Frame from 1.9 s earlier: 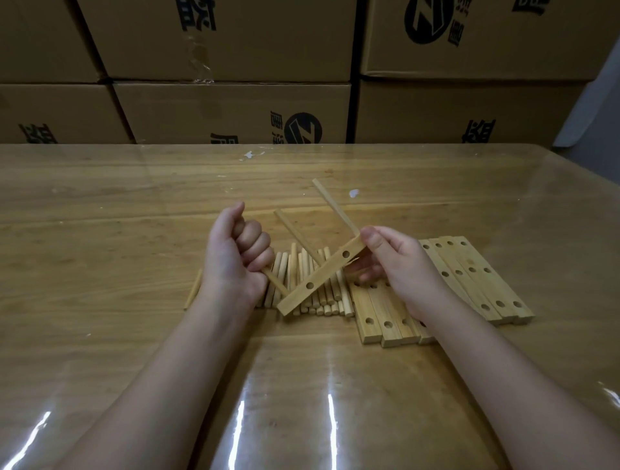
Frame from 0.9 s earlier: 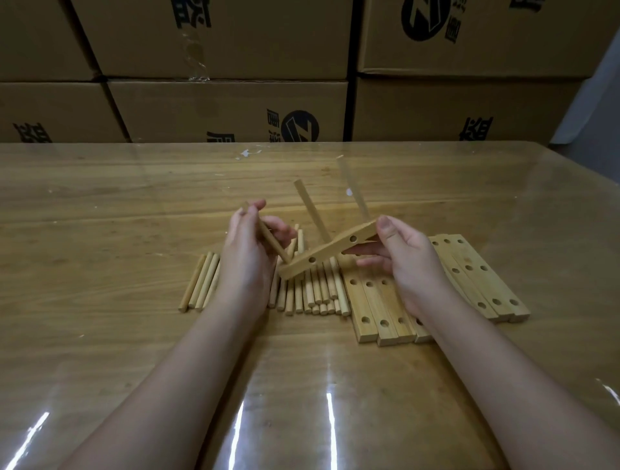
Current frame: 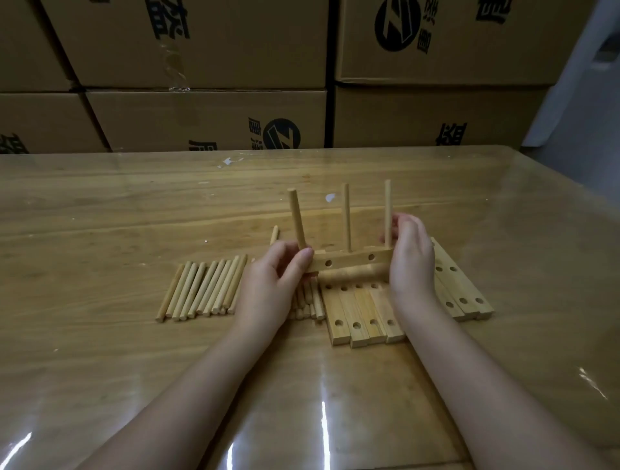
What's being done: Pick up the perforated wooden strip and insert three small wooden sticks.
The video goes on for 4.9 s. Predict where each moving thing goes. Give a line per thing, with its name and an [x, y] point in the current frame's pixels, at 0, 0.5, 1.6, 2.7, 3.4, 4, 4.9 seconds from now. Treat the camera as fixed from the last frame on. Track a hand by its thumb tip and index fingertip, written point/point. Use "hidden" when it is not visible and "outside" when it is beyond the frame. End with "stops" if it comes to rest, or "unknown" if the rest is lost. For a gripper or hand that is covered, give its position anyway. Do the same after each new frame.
perforated wooden strip with pegs: [349, 260] [360, 277] [333, 277] [364, 280] [363, 285] [372, 290] [383, 289]
small wooden stick: [297, 219] [339, 245] [322, 241] [323, 244] [321, 247] [330, 241] [339, 268]
left hand: [307, 252]/[311, 249] [328, 270]/[325, 261] [328, 262]/[324, 243] [326, 257]/[329, 247] [324, 261]/[323, 262] [335, 265]/[331, 242] [342, 191]/[352, 228]
right hand: [404, 215]/[383, 216] [400, 205]/[414, 189] [322, 226]/[313, 210] [322, 223]/[310, 226] [317, 223]/[310, 232] [477, 210]/[452, 213] [423, 237]/[401, 229]

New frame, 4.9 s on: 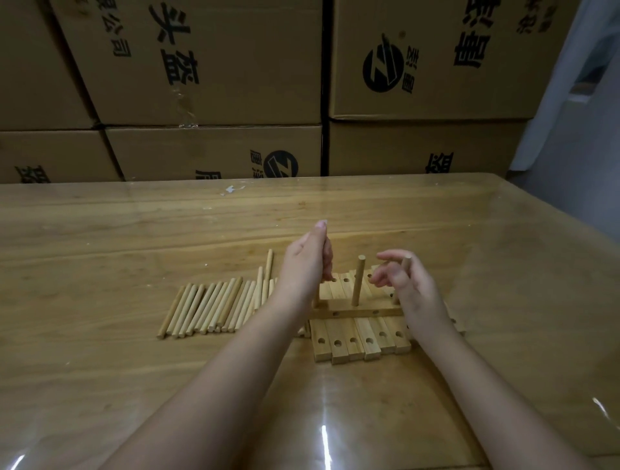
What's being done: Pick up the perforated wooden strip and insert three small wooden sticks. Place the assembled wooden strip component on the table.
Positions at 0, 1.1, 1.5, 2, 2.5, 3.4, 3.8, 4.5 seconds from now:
perforated wooden strip with pegs: [356, 309] [355, 309] [354, 308] [284, 226] [257, 238] stops
small wooden stick: [317, 291] [316, 294] [317, 272] [240, 212] [227, 223] [229, 219] stops
perforated wooden strip: [438, 321] [438, 321] [438, 321] [438, 321] [438, 321] [438, 321] [438, 321] [404, 261]
left hand: [323, 222]/[330, 256] [334, 234]/[327, 267] [326, 311]/[318, 300] [261, 239]/[259, 238] [234, 248]/[228, 241] [287, 285]/[297, 279] [312, 303]/[315, 300] [313, 304]/[320, 307]
right hand: [391, 264]/[377, 255] [370, 259]/[373, 264] [425, 248]/[392, 246] [433, 242]/[409, 249] [426, 241]/[400, 250] [418, 247]/[401, 253] [405, 273]/[424, 269] [411, 273]/[415, 248]

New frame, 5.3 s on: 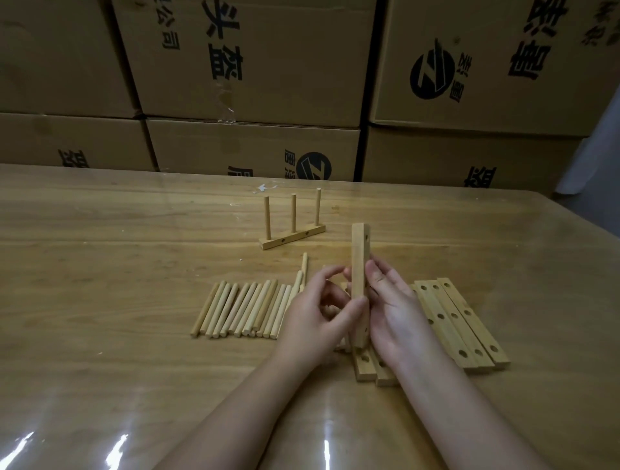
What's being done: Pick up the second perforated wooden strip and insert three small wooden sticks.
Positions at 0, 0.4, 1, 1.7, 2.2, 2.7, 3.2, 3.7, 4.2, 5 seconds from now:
perforated wooden strip: [360, 283] [328, 260] [310, 267] [352, 275] [326, 252] [302, 244] [300, 245] [302, 245] [303, 247] [326, 256]
small wooden stick: hidden hidden hidden hidden hidden hidden hidden [329, 319] [354, 270] [358, 272]
left hand: [363, 302]/[353, 269] [337, 279]/[336, 264] [323, 274]/[320, 259] [312, 274]/[316, 277] [326, 274]/[333, 275] [296, 260]/[316, 276] [292, 261]/[314, 277] [296, 261]/[316, 278] [296, 262]/[315, 285] [309, 268]/[328, 261]
right hand: [364, 267]/[358, 255] [357, 277]/[350, 269] [335, 296]/[344, 271] [376, 279]/[392, 251] [348, 283]/[360, 246] [310, 326]/[310, 299] [310, 331]/[307, 299] [314, 321]/[314, 285] [373, 277]/[360, 271] [369, 269]/[362, 265]

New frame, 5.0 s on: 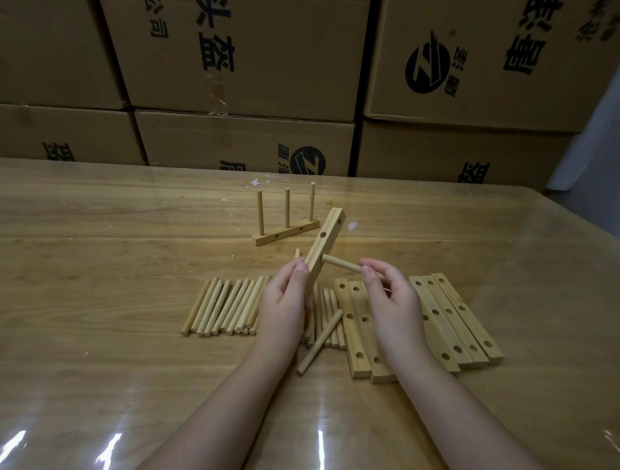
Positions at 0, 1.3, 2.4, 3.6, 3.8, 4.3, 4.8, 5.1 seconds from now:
perforated wooden strip: [320, 252] [330, 259] [332, 265] [326, 258] [327, 257] [327, 259] [329, 264] [328, 265]
small wooden stick: [353, 267] [378, 259] [383, 262] stops
left hand: [303, 264]/[322, 257] [316, 269]/[335, 266] [322, 276]/[335, 264] [307, 268]/[320, 257] [309, 265]/[314, 250] [312, 268]/[323, 257] [316, 270]/[328, 259] [314, 270]/[328, 262]
right hand: [364, 265]/[357, 260] [383, 263]/[377, 263] [394, 265]/[386, 266] [408, 257]/[388, 276] [410, 259]/[389, 277] [411, 261]/[389, 276] [415, 261]/[393, 280] [413, 260]/[393, 282]

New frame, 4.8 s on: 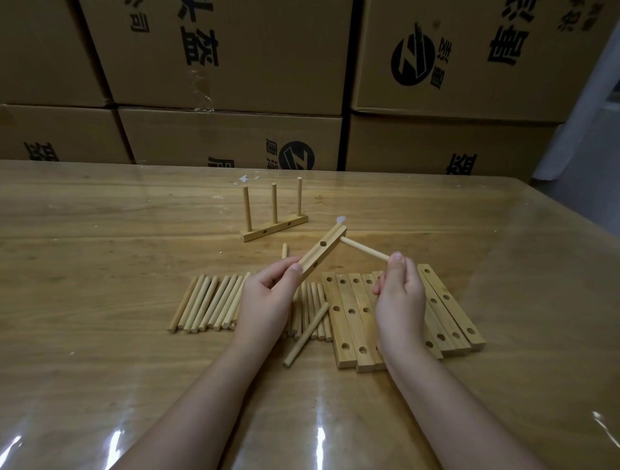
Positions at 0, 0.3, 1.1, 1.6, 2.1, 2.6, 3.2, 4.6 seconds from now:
perforated wooden strip: [313, 258] [312, 258] [314, 255] [289, 244] [276, 240] [280, 239] [272, 239] [309, 253]
small wooden stick: [368, 250] [368, 251] [370, 249] [338, 208] [309, 190] [314, 192] [270, 173] [354, 209]
small wooden stick: [306, 334] [306, 334] [306, 334] [306, 334] [317, 292] [338, 279] [326, 283] [347, 259]
left hand: [301, 264]/[312, 253] [299, 264]/[312, 255] [299, 264]/[313, 253] [273, 254]/[290, 248] [262, 248]/[280, 241] [267, 247]/[281, 235] [274, 251]/[296, 244] [304, 265]/[317, 243]
right hand: [398, 253]/[377, 272] [396, 252]/[377, 273] [401, 251]/[376, 275] [321, 300]/[310, 290] [329, 285]/[326, 278] [350, 258]/[337, 262] [321, 287]/[312, 270] [352, 263]/[349, 256]

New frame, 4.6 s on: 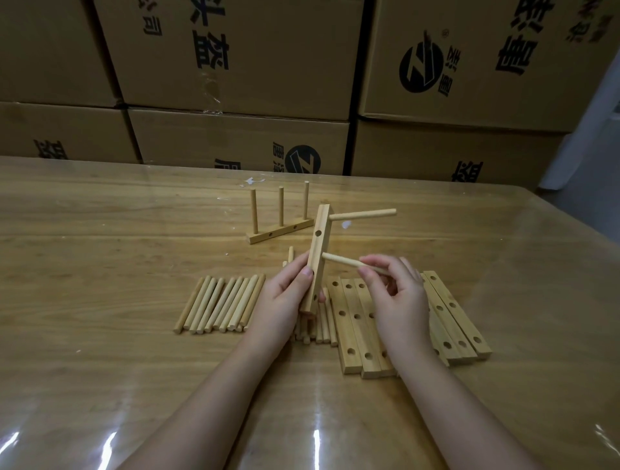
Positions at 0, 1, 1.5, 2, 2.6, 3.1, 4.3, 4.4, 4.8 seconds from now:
perforated wooden strip: [317, 257] [325, 262] [312, 259] [310, 259] [325, 261] [331, 267] [289, 249] stops
small wooden stick: [363, 214] [374, 230] [356, 224] [355, 229] [378, 241] [379, 252] [329, 201] stops
small wooden stick: [355, 264] [357, 269] [350, 259] [347, 262] [364, 280] [367, 291] [321, 238] stops
left hand: [311, 268]/[325, 247] [319, 274]/[324, 248] [304, 267]/[317, 251] [304, 265]/[311, 247] [314, 270]/[326, 251] [319, 276]/[334, 256] [276, 258]/[298, 247] stops
right hand: [359, 268]/[357, 260] [365, 267]/[360, 268] [385, 259]/[372, 267] [380, 260]/[367, 278] [409, 248]/[403, 241] [404, 256]/[394, 254] [299, 334]/[297, 291] [301, 331]/[298, 293] [347, 283]/[342, 271]

